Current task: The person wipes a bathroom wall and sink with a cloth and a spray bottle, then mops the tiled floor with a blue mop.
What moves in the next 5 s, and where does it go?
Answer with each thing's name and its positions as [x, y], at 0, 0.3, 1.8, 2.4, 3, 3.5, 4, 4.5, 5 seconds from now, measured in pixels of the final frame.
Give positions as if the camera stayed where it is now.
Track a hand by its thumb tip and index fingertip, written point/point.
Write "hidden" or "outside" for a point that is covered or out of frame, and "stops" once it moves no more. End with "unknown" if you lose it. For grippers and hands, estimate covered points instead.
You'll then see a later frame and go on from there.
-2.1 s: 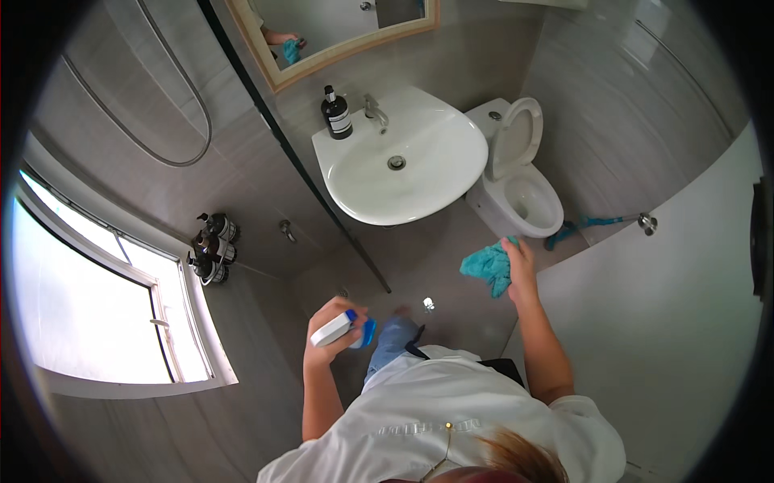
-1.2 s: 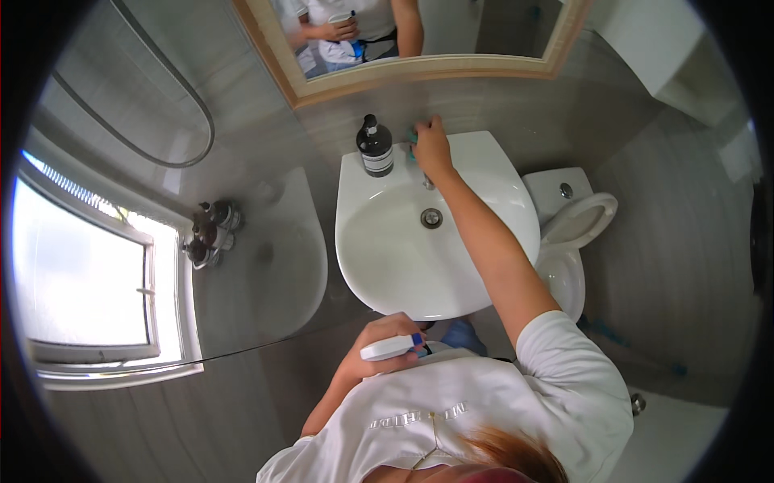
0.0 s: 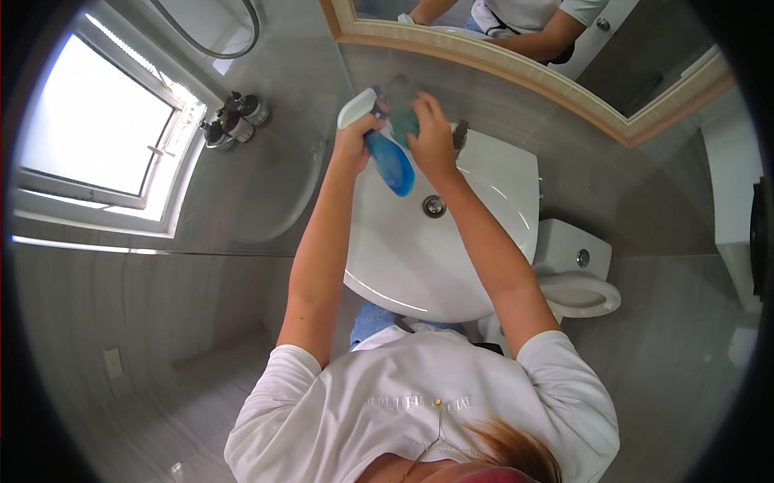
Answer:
blue spray bottle with white trigger: [379, 145] [382, 147] [377, 180] [391, 233] [379, 260] [358, 287] [418, 224] [432, 219] [413, 225]
teal cloth: [405, 121] [427, 125] [488, 149] [497, 149] [536, 166] [511, 172] [476, 147] [484, 175] [452, 187]
left hand: [379, 122]/[382, 102] [385, 125]/[389, 108] [385, 166]/[393, 142] [391, 231]/[403, 205] [376, 258]/[383, 236] [353, 287]/[351, 268] [427, 209]/[425, 176] [442, 202]/[438, 166] [424, 211]/[427, 173]
right hand: [410, 124]/[411, 104] [428, 141]/[427, 118] [486, 158]/[485, 137] [484, 164]/[487, 145] [540, 179]/[529, 152] [521, 185]/[513, 163] [481, 140]/[468, 125] [457, 170]/[455, 159] [430, 200]/[423, 188]

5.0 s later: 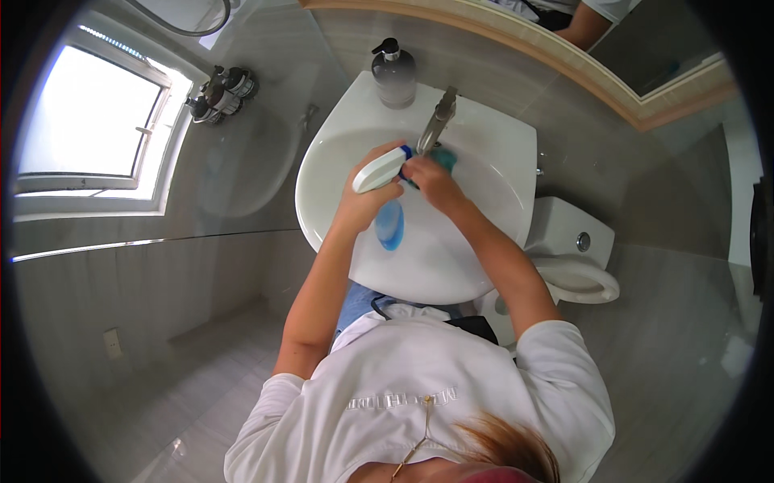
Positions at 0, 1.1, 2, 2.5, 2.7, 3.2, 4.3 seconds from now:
blue spray bottle with white trigger: [387, 204] [341, 130] [353, 86] [271, 143] [250, 168] [239, 161] [275, 98]
teal cloth: [438, 161] [401, 182] [414, 159] [431, 109] [411, 119] [375, 118] [350, 163]
dark soap pump bottle with white label: [394, 76] [394, 76] [386, 86] [321, 133] [307, 151] [293, 139] [320, 91]
left hand: [398, 189]/[403, 148] [356, 108]/[370, 76] [366, 51]/[389, 43] [278, 120]/[310, 92] [251, 152]/[285, 115] [230, 138]/[262, 101] [274, 58]/[306, 38]
right hand: [414, 174]/[406, 161] [398, 167]/[417, 155] [417, 145]/[435, 134] [404, 97]/[420, 81] [375, 95]/[385, 80] [385, 128]/[377, 109] [352, 136]/[343, 121]

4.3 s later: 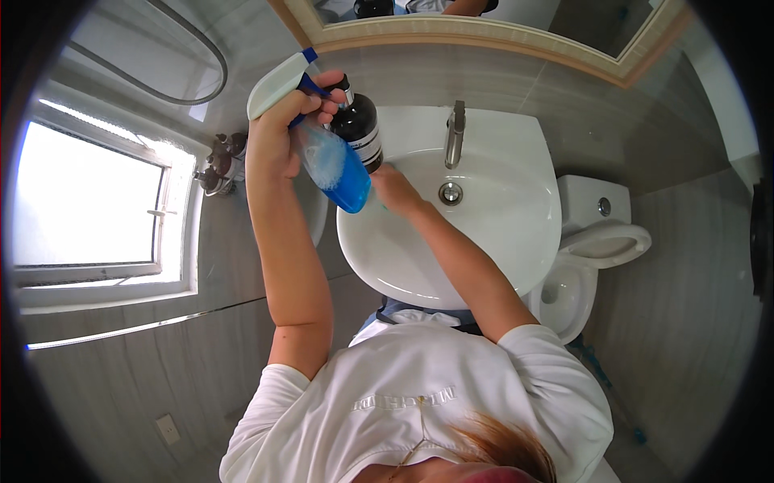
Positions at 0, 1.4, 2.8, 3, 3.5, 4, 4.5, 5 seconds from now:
blue spray bottle with white trigger: [317, 141] [394, 121] [402, 165] [394, 156] [386, 151] [343, 204] [336, 275] [333, 290]
teal cloth: [381, 197] [513, 223] [467, 145] [460, 145] [452, 141] [461, 108] [539, 119] [536, 117]
dark soap pump bottle with white label: [357, 128] [416, 107] [423, 108] [416, 105] [413, 105] [412, 99] [505, 108] [505, 112]
left hand: [309, 101]/[331, 79] [400, 88]/[402, 62] [398, 123]/[393, 102] [395, 117]/[390, 93] [379, 121]/[372, 98] [338, 183]/[333, 145] [338, 276]/[343, 231] [338, 290]/[340, 249]
right hand: [376, 171]/[364, 159] [520, 221]/[506, 200] [449, 104]/[446, 94] [444, 109]/[442, 104] [420, 106]/[440, 89] [420, 75]/[429, 61] [510, 78]/[519, 67] [509, 85]/[520, 75]

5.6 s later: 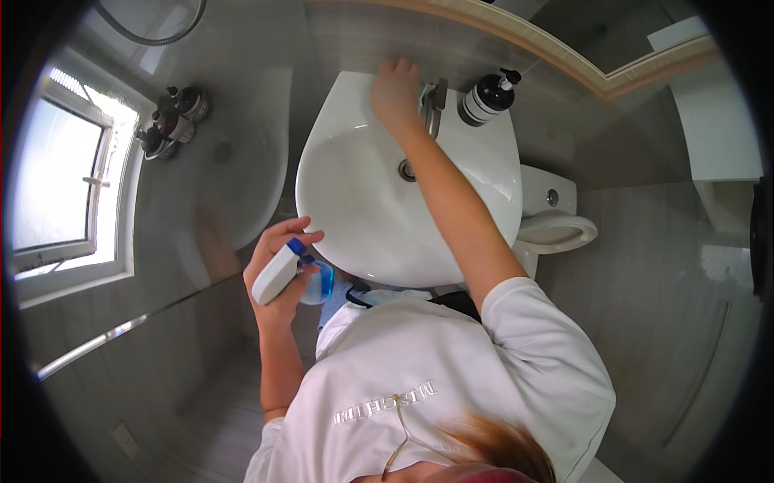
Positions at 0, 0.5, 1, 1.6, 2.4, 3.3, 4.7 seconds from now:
blue spray bottle with white trigger: [299, 277] [310, 271] [321, 272] [326, 274] [319, 313] [308, 309] [300, 302]
teal cloth: [422, 97] [396, 183] [512, 107] [520, 107] [371, 104] [405, 113] [425, 138]
left hand: [301, 278]/[304, 236] [323, 275]/[333, 242] [336, 275]/[348, 248] [339, 277]/[351, 247] [332, 311]/[340, 285] [322, 311]/[332, 287] [310, 305]/[320, 280]
right hand: [368, 92]/[384, 77] [388, 148]/[391, 146] [499, 77]/[507, 70] [504, 81]/[507, 69] [342, 113]/[345, 99] [385, 116]/[385, 101] [430, 140]/[442, 126]

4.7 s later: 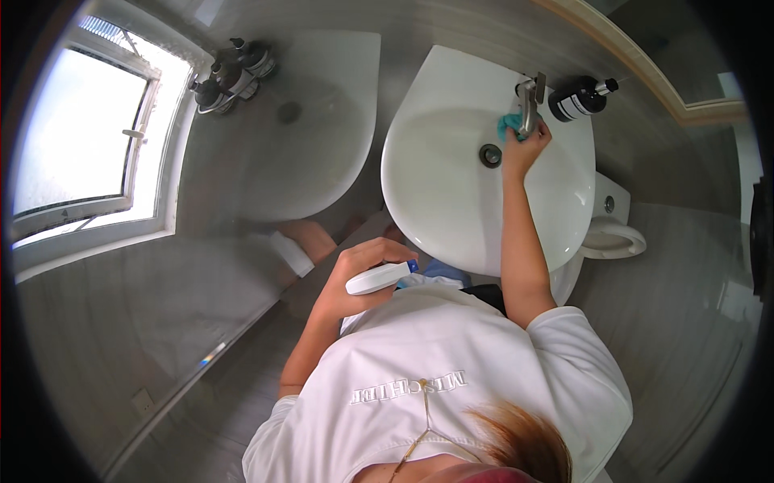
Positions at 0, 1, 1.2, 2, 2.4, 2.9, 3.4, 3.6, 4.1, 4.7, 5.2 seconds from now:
blue spray bottle with white trigger: [382, 280] [402, 283] [401, 289] [408, 285] [398, 285] [412, 280] [413, 298] [411, 301] [411, 295] [423, 292] [443, 295]
teal cloth: [510, 126] [485, 137] [449, 143] [428, 177] [408, 175] [488, 183] [472, 125] [484, 158] [490, 122] [532, 126] [539, 132]
left hand: [391, 284]/[409, 259] [411, 286]/[427, 267] [412, 292]/[429, 270] [414, 286]/[430, 266] [411, 290]/[422, 269] [421, 279]/[432, 259] [423, 294]/[431, 274] [418, 295]/[428, 275] [420, 290]/[430, 272] [432, 289]/[443, 268] [452, 293]/[466, 273]
right hand: [515, 128]/[529, 117] [490, 148]/[490, 122] [430, 145]/[438, 127] [432, 168]/[417, 157] [408, 180]/[392, 178] [493, 182]/[480, 181] [463, 142]/[457, 138] [491, 153]/[487, 142] [492, 150]/[482, 144] [524, 147]/[519, 140] [523, 147]/[519, 138]

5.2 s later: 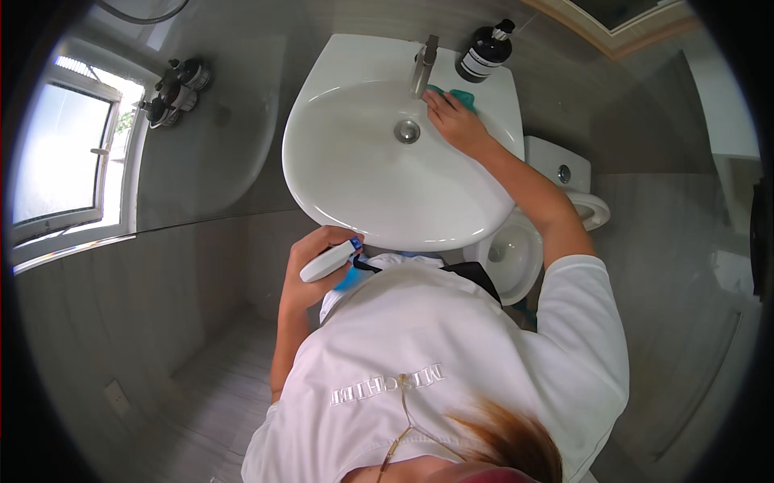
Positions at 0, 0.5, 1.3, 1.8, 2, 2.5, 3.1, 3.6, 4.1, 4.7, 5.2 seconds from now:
blue spray bottle with white trigger: [335, 266] [338, 270] [337, 244] [339, 241] [341, 243] [323, 253] [334, 247] [333, 240] [317, 255] [330, 271] [338, 301]
teal cloth: [455, 98] [450, 111] [426, 106] [441, 110] [430, 110] [383, 105] [387, 101] [434, 92] [469, 169] [443, 185] [405, 148]
left hand: [346, 264]/[356, 241] [350, 268]/[360, 245] [349, 245]/[360, 226] [352, 244]/[366, 224] [356, 244]/[369, 226] [337, 255]/[349, 234] [350, 250]/[362, 232] [345, 241]/[358, 224] [326, 253]/[333, 232] [337, 264]/[341, 243] [346, 298]/[345, 277]
right hand: [438, 116]/[433, 107] [430, 128]/[431, 123] [425, 118]/[432, 99] [411, 107]/[410, 91] [409, 105]/[412, 92] [401, 93]/[409, 90] [393, 104]/[394, 93] [433, 98]/[425, 86] [469, 164]/[459, 160] [454, 183]/[436, 171] [412, 160]/[406, 145]

